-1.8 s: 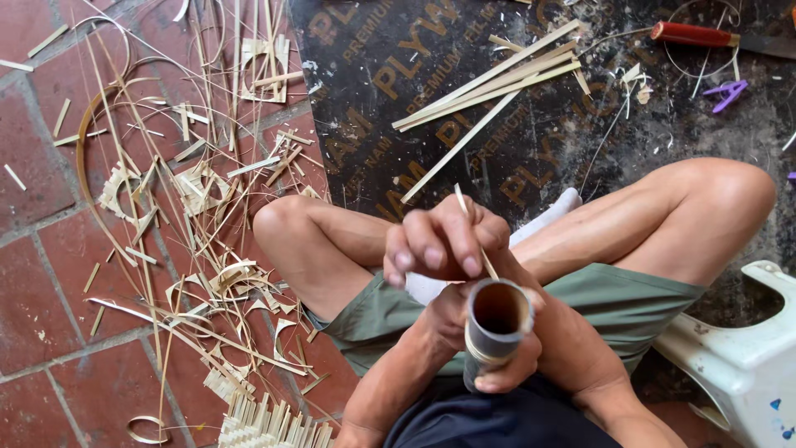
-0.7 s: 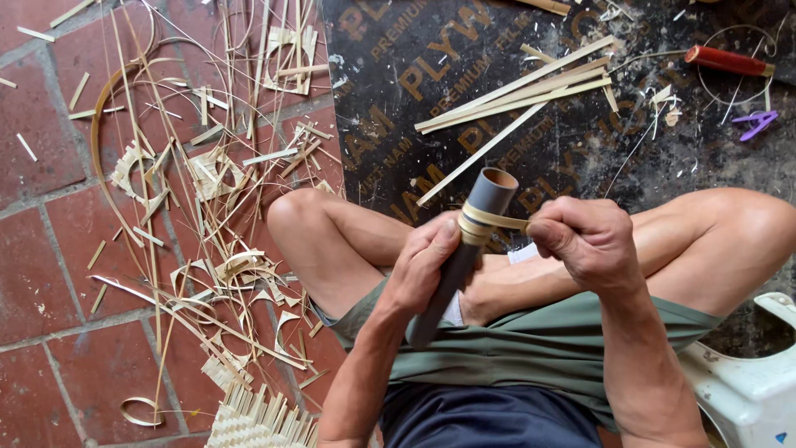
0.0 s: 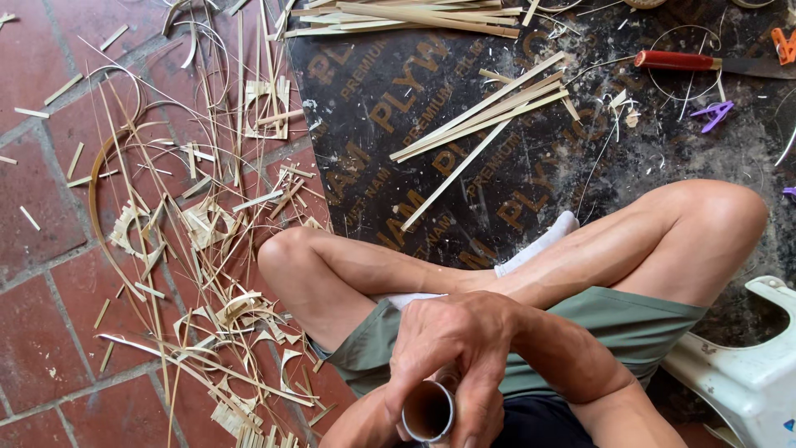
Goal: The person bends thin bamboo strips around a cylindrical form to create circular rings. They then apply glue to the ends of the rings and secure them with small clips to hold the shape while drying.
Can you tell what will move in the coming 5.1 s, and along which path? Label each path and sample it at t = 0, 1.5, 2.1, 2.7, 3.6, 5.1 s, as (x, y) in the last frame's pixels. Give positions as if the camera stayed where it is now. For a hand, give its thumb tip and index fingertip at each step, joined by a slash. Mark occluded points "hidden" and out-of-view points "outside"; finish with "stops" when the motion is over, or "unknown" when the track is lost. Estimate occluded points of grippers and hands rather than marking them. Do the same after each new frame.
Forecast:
gray plastic pipe: (429, 408) (405, 272) (406, 264) (439, 252) (443, 253) (459, 265)
thin bamboo strips: (488, 115) (495, 126) (441, 125) (520, 225) (568, 210) (563, 303)
left hand: (463, 319)/(483, 385) (372, 233)/(400, 218) (372, 224)/(403, 212) (406, 205)/(447, 194) (427, 221)/(439, 193) (443, 283)/(460, 273)
right hand: outside/(399, 417) (513, 124)/(515, 124) (456, 126)/(449, 120) (548, 232)/(528, 218) (550, 225)/(521, 206) (522, 308)/(499, 286)

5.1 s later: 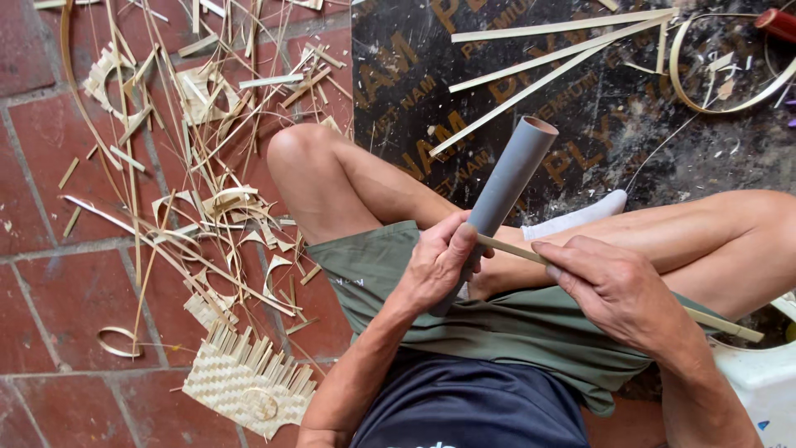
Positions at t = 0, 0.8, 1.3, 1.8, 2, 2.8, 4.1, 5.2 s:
gray plastic pipe: (491, 212) (529, 194) (611, 379) (477, 170) (442, 148) (507, 348) (470, 198) (450, 314)
thin bamboo strips: (597, 276) (672, 284) (606, 275) (537, 204) (533, 228) (494, 336) (497, 196) hidden
left hand: (472, 228)/(487, 220) (506, 201)/(516, 226) (535, 322)/(521, 355) (482, 188)/(489, 152) (451, 160)/(465, 113) (477, 310)/(497, 359) (456, 193)/(468, 201) (465, 327)/(448, 394)
right hand: (554, 273)/(537, 244) (602, 273)/(595, 245) (598, 260)/(592, 234) (536, 275)/(512, 246) (540, 217)/(510, 230) (529, 279)/(513, 256) (510, 211)/(505, 227) (443, 386)/(428, 326)

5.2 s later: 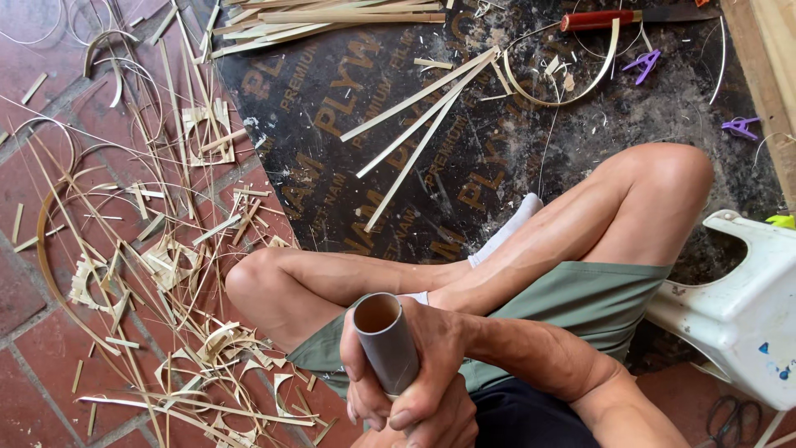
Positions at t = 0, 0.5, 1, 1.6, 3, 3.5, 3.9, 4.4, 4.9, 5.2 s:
gray plastic pipe: (388, 355) (431, 301) (396, 224) (359, 224) (313, 206) (315, 207) (328, 203) (353, 192) (396, 183) (398, 189)
thin bamboo strips: hidden (424, 297) (387, 240) (590, 34) (534, 87) stops
thin bamboo strips: (425, 118) (425, 118) (425, 118) (425, 118) (399, 160) (406, 167) (518, 57) (536, 74) (487, 192) (497, 206)
left hand: (413, 360)/(415, 428) (411, 285)/(451, 327) (368, 227)/(410, 239) (338, 222)/(378, 222) (288, 209)/(323, 192) (289, 209)/(325, 190) (303, 205)/(339, 189) (335, 194)/(364, 182) (388, 205)/(403, 192) (382, 206)/(407, 212)
right hand: (398, 423)/(365, 374) (418, 260)/(399, 228) (440, 274)/(425, 249) (537, 63)/(551, 77) (400, 163)/(403, 158) (404, 158)/(397, 159) (483, 118)/(487, 121) (458, 130)/(464, 131) (423, 203)/(416, 194) (425, 212)/(420, 203)

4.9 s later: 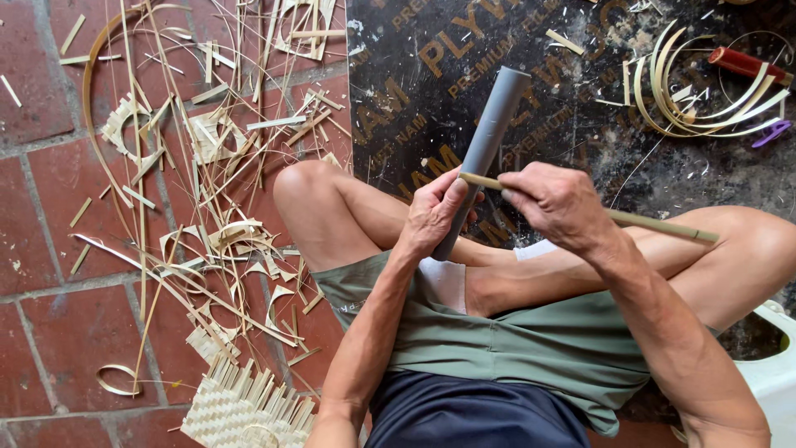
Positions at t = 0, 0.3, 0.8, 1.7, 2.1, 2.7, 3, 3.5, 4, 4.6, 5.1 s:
gray plastic pipe: (478, 162) (476, 168) (494, 198) (506, 242) (450, 173) (504, 299) (500, 414) (447, 216) (397, 182) (402, 181) (436, 168)
thin bamboo strips: (587, 209) (590, 226) (540, 272) (462, 210) (528, 233) (480, 311) (461, 396) (444, 216) (438, 189) (437, 185) (443, 181)
left hand: (463, 181)/(477, 173) (456, 179)/(472, 194) (458, 212)/(474, 229) (497, 258)/(491, 237) (456, 187)/(456, 148) (460, 287)/(487, 314) (469, 370)/(498, 418) (424, 240)/(436, 205) (397, 194)/(412, 158) (402, 190)/(416, 155) (424, 194)/(420, 155)
right hand: (505, 193)/(501, 181) (499, 203)/(497, 191) (572, 301)/(577, 289) (579, 151)/(569, 144) (520, 223)/(508, 240) (528, 301)/(515, 279) (531, 363)/(520, 355) (512, 186)/(500, 163) (444, 215)/(466, 200) (447, 200)/(455, 197) (472, 197)/(472, 214)

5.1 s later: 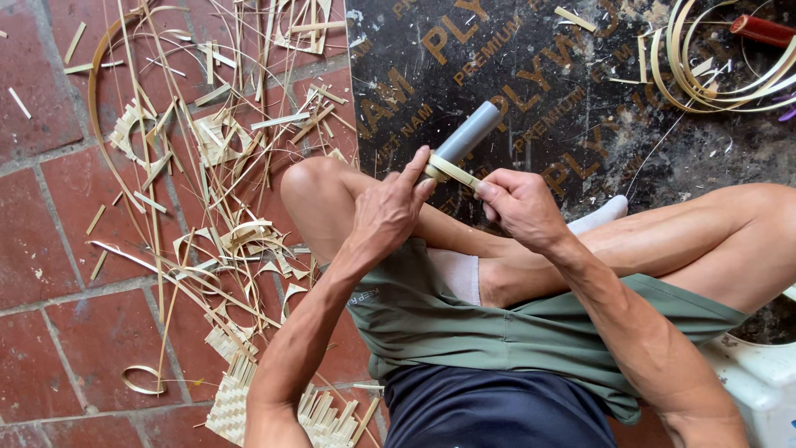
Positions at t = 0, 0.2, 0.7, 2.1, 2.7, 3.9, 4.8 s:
gray plastic pipe: (443, 157) (465, 210) (502, 271) (445, 326) (451, 184) (435, 162) (421, 145)
thin bamboo strips: (450, 171) (469, 208) (495, 281) hidden (473, 198) (721, 89) (721, 89)
left hand: (432, 184)/(426, 145) (442, 214)/(462, 202) (481, 268)/(530, 297) (472, 310)/(482, 350) (436, 193)/(460, 208) (429, 158)/(454, 165) (421, 140)/(439, 141)
right hand: (482, 185)/(482, 202) (508, 209)/(506, 219) (517, 273)/(492, 209) (450, 384)/(429, 328) (482, 242)/(483, 213) outside outside

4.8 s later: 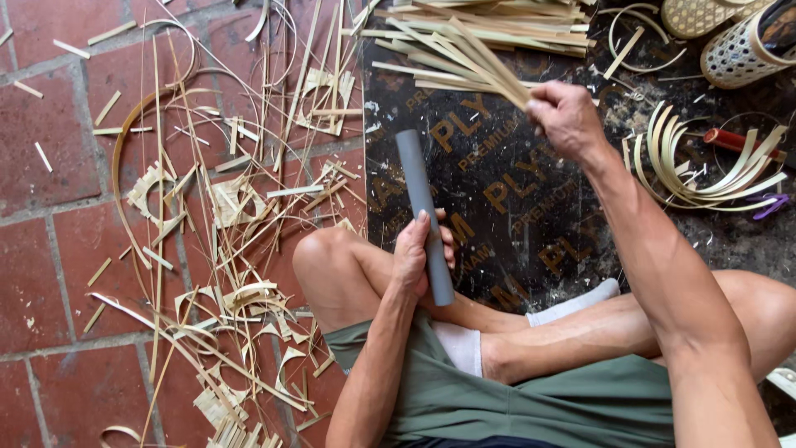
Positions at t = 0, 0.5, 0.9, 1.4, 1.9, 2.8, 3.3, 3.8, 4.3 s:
gray plastic pipe: (425, 218) (397, 204) (401, 203) (414, 210) (420, 216) (380, 199) (380, 204) (430, 216) (474, 216)
bunch of flat bamboo strips: (473, 62) (434, 202) (435, 206) (450, 233) (457, 224) (448, 231) (464, 235) (655, 207) (641, 250)
left hand: (425, 214)/(441, 214) (429, 211)/(419, 198) (434, 215)/(422, 200) (448, 221)/(433, 210) (450, 224)/(436, 212) (415, 205)/(401, 196) (409, 208)/(399, 194) (436, 215)/(444, 218) (470, 233)/(479, 218)
right hand: (531, 100)/(523, 100) (477, 237)/(472, 231) (471, 248)/(465, 238) (473, 246)/(468, 226) (474, 245)/(468, 226) (483, 254)/(471, 244) (505, 252)/(488, 244) (571, 229)/(573, 228) (556, 227)/(542, 207)

